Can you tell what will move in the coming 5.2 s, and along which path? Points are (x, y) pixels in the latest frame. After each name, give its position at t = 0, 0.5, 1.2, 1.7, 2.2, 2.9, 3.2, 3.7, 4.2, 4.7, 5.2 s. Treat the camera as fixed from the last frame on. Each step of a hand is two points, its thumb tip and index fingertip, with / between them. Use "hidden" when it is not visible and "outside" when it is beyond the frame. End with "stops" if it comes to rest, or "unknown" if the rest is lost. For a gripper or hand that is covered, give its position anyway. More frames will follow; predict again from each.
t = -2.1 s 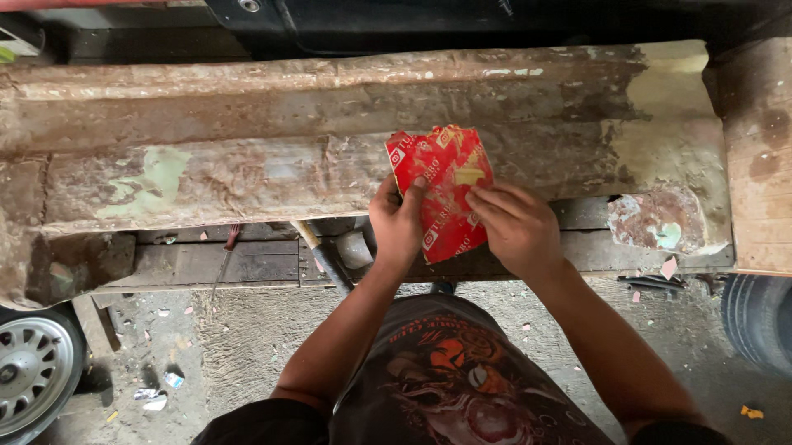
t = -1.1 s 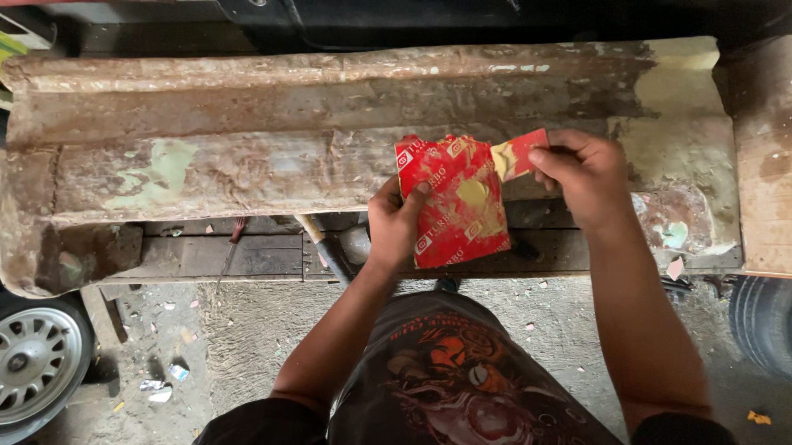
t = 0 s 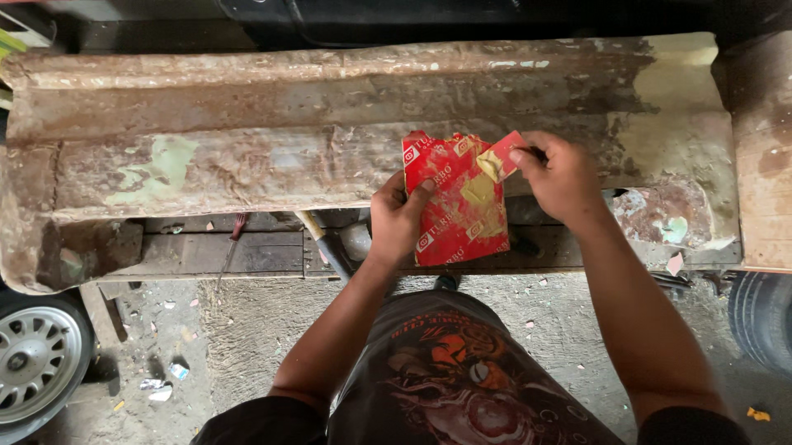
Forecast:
red printed mixing board: (455, 199) (446, 196) (448, 200) (444, 194) (444, 196) (440, 193) (446, 197) (449, 199) (453, 203) stops
small red putty spreader: (501, 157) (471, 183) (484, 169) (471, 170) (479, 186) (486, 186) (503, 154) (483, 168) (493, 181) (476, 188) (509, 165)
left hand: (429, 184)/(433, 179) (419, 182)/(423, 178) (418, 186)/(422, 180) (417, 179)/(422, 179) (415, 182)/(419, 182) (410, 181)/(416, 176) (416, 182)/(420, 182) (424, 185)/(428, 182) (428, 185)/(433, 183) (427, 182)/(432, 184) (426, 189)/(432, 189)
right hand: (516, 155)/(517, 142) (486, 178)/(488, 166) (492, 164)/(497, 150) (475, 187)/(475, 176) (492, 191)/(491, 184) (496, 184)/(502, 180) (519, 156)/(518, 149) (493, 164)/(499, 149) (505, 176)/(501, 173) (482, 208)/(473, 192) (523, 167)/(526, 153)

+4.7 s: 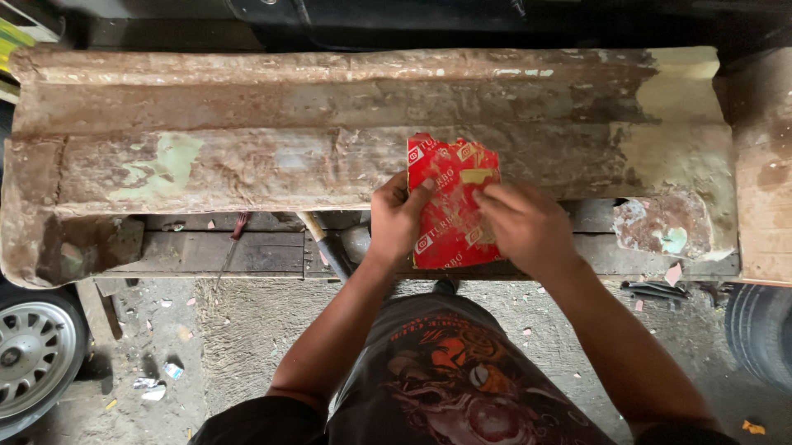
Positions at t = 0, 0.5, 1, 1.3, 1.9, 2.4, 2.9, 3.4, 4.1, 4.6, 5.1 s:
red printed mixing board: (454, 201) (456, 206) (459, 210) (460, 208) (457, 198) (462, 202) (476, 202) (481, 199) (487, 201) (466, 180) (481, 196)
small red putty spreader: (479, 189) (512, 166) (492, 176) (478, 195) (478, 184) (537, 175) (551, 168) (534, 170) (549, 180) (594, 176) (580, 158)
left hand: (430, 182)/(435, 185) (429, 189)/(435, 189) (437, 189)/(444, 187) (437, 186)/(444, 186) (433, 180)/(439, 179) (430, 181)/(436, 180) (437, 180)/(446, 180) (440, 180)/(459, 181) (446, 175)/(463, 175) (424, 160)/(439, 160) (437, 171)/(447, 170)
right hand: (485, 209)/(475, 193) (526, 169)/(529, 155) (501, 170)/(507, 153) (487, 185)/(489, 171) (483, 209)/(479, 192) (548, 183)/(548, 179) (550, 182)/(567, 167) (544, 185)/(548, 167) (546, 197)/(556, 188) (586, 188)/(593, 178) (581, 182)/(587, 169)

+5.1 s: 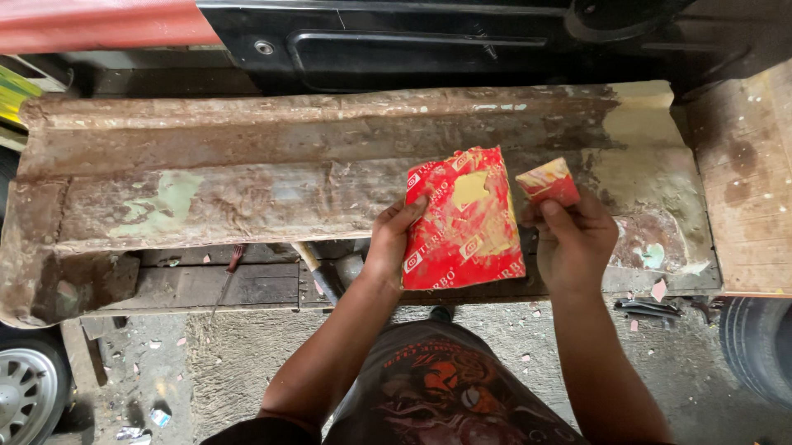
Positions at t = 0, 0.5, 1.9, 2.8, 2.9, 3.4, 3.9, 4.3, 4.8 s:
red printed mixing board: (462, 221) (468, 233) (458, 235) (455, 232) (454, 230) (451, 220) (443, 206) (445, 220) (444, 216)
small red putty spreader: (548, 184) (539, 193) (580, 189) (532, 185) (528, 186) (511, 200) (502, 210) (520, 183) (505, 178)
left hand: (419, 199)/(429, 197) (432, 202)/(440, 202) (428, 200)/(437, 196) (427, 199)/(433, 200) (429, 197)/(435, 198) (424, 188)/(433, 186) (408, 183)/(417, 179) (418, 194)/(430, 197) (417, 194)/(430, 190)
right hand: (552, 205)/(555, 194) (553, 206)/(535, 203) (596, 188)/(596, 181) (544, 178)/(542, 175) (538, 182)/(536, 179) (516, 194)/(519, 186) (515, 196)/(509, 199) (533, 178)/(527, 179) (518, 174)/(508, 169)

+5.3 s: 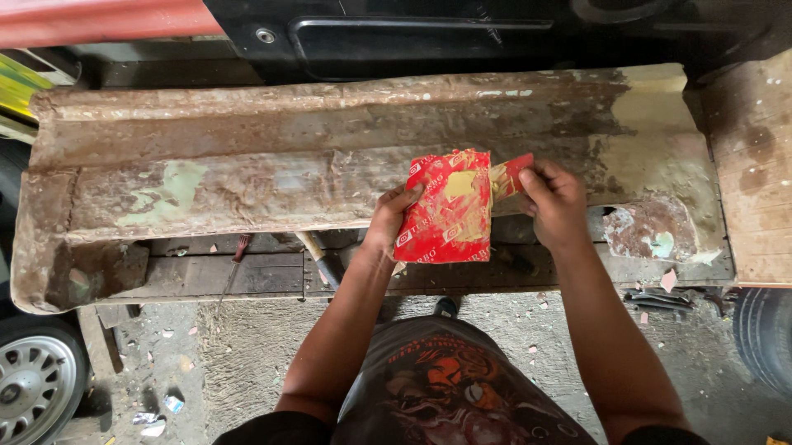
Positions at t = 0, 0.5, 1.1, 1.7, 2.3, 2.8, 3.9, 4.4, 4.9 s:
small red putty spreader: (511, 176) (513, 179) (503, 198) (505, 174) (499, 185) (500, 192) (498, 193) (495, 200) (494, 186)
left hand: (417, 186)/(430, 185) (416, 188)/(431, 186) (412, 187)/(423, 186) (419, 195)/(424, 194) (424, 199)/(426, 202) (420, 201)/(422, 204) (426, 202)/(427, 204) (438, 210)/(433, 216) (439, 205)/(436, 208)
right hand: (525, 175)/(518, 172) (528, 172)/(520, 170) (518, 190)/(510, 187) (519, 169)/(516, 170) (508, 181)/(506, 186) (506, 193)/(505, 192) (505, 193)/(505, 199) (495, 203)/(499, 203) (499, 193)/(504, 185)

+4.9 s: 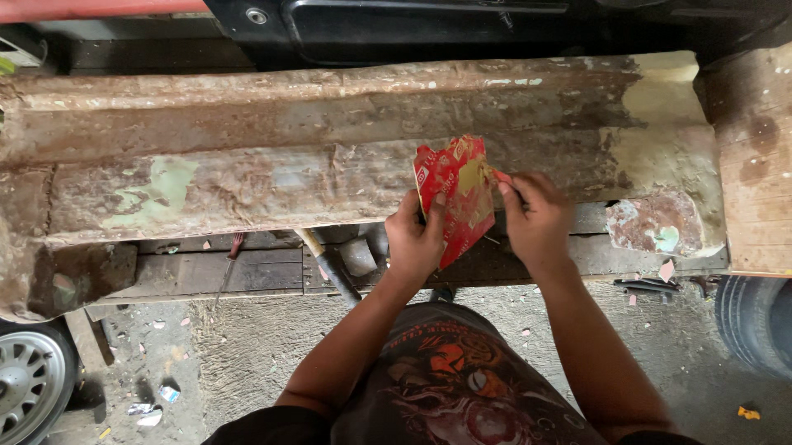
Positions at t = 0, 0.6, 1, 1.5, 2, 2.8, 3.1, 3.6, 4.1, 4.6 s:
red printed mixing board: (454, 198) (449, 197) (454, 211) (487, 225) (476, 222) (466, 228) (473, 226) (485, 221) (493, 218) (496, 215)
small red putty spreader: (497, 177) (515, 182) (535, 183) (553, 202) (574, 190) (542, 193) (545, 191) (573, 190) (567, 194) (564, 182)
left hand: (442, 196)/(438, 199) (432, 194)/(428, 194) (426, 196)/(430, 194) (460, 212)/(460, 216) (455, 215)/(451, 212) (446, 221)/(443, 216) (453, 219)/(450, 215) (466, 213)/(464, 211) (474, 209)/(471, 206) (478, 206)/(475, 205)
right hand: (502, 184)/(508, 175) (524, 183)/(520, 183) (551, 185)/(549, 180) (565, 211)/(564, 199) (583, 196)/(577, 186) (544, 203)/(540, 194) (547, 201)/(544, 191) (578, 201)/(578, 190) (575, 205)/(568, 195) (573, 188)/(567, 179)

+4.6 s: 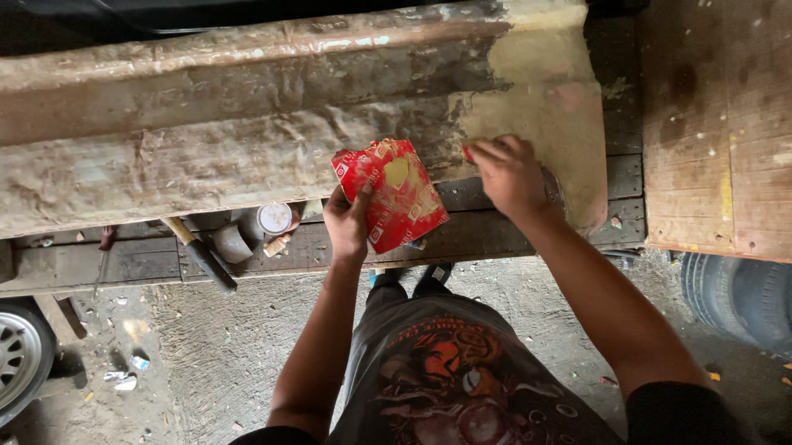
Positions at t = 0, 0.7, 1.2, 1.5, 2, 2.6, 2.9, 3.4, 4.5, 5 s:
red printed mixing board: (391, 194) (393, 184) (395, 183) (399, 181) (403, 178) (397, 183) (393, 185) (404, 182) (391, 188) (393, 187)
small red putty spreader: (469, 152) (471, 165) (469, 153) (471, 179) (477, 167) (490, 137) (490, 151) (498, 146) (467, 184) (467, 170)
left hand: (366, 186)/(367, 183) (369, 177)/(370, 171) (371, 173)/(372, 168) (376, 168)/(378, 165) (381, 164)/(379, 160) (375, 173)/(375, 167) (372, 172)/(372, 170) (382, 170)/(386, 164) (369, 174)/(371, 171) (371, 174)/(373, 168)
right hand: (479, 159)/(472, 148) (477, 177)/(469, 166) (480, 157)/(475, 150) (481, 190)/(476, 180) (483, 175)/(475, 164) (494, 132)/(498, 133) (495, 147)/(500, 150) (499, 162)/(497, 144) (477, 195)/(468, 180) (471, 176)/(469, 168)

